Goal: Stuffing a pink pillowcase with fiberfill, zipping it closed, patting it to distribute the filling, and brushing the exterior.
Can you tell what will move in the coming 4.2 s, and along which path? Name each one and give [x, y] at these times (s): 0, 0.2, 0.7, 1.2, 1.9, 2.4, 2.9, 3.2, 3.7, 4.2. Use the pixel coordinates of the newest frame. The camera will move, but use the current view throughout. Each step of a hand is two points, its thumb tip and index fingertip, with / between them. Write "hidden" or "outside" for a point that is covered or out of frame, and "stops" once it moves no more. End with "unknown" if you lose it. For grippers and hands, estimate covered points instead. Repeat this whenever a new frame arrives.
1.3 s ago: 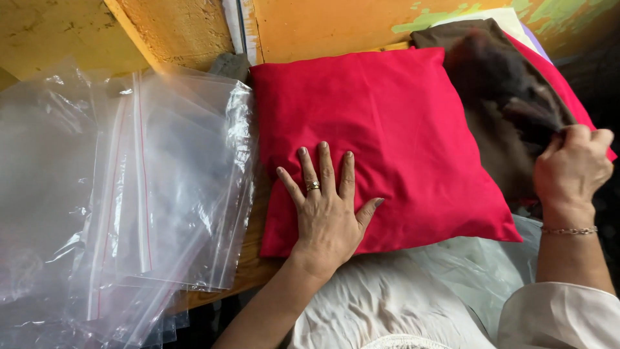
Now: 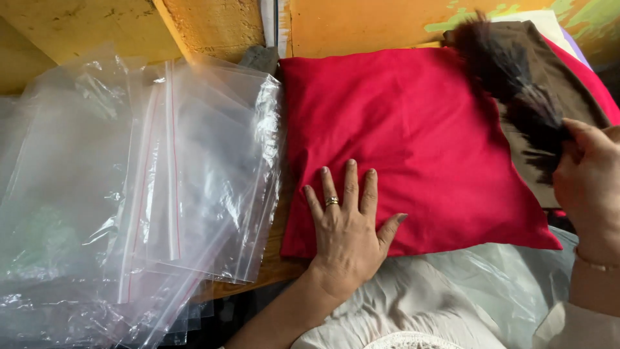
bright pink pillow: [402, 150] [402, 150] [402, 150] [402, 150] [399, 151] [410, 142] [426, 133] [404, 114] [434, 143] [434, 143]
dark feather duster: [513, 92] [366, 186] [404, 120] [464, 133] [544, 106] outside outside outside [548, 118] [550, 61]
left hand: [409, 219]/[373, 170] [411, 220]/[384, 169] [408, 226]/[378, 175] [416, 210]/[372, 162] [354, 138]/[306, 128] [481, 161]/[405, 111] [406, 107]/[414, 84] [354, 121]/[342, 86] [389, 173]/[381, 128] [437, 208]/[417, 156]
right hand: [567, 146]/[556, 125] [480, 209]/[446, 183] [500, 183]/[482, 149] [547, 207]/[536, 179] [515, 121]/[529, 150] [523, 135]/[500, 121] [466, 144]/[459, 150] [477, 129]/[463, 120] [543, 136]/[568, 143] [569, 132]/[561, 125]

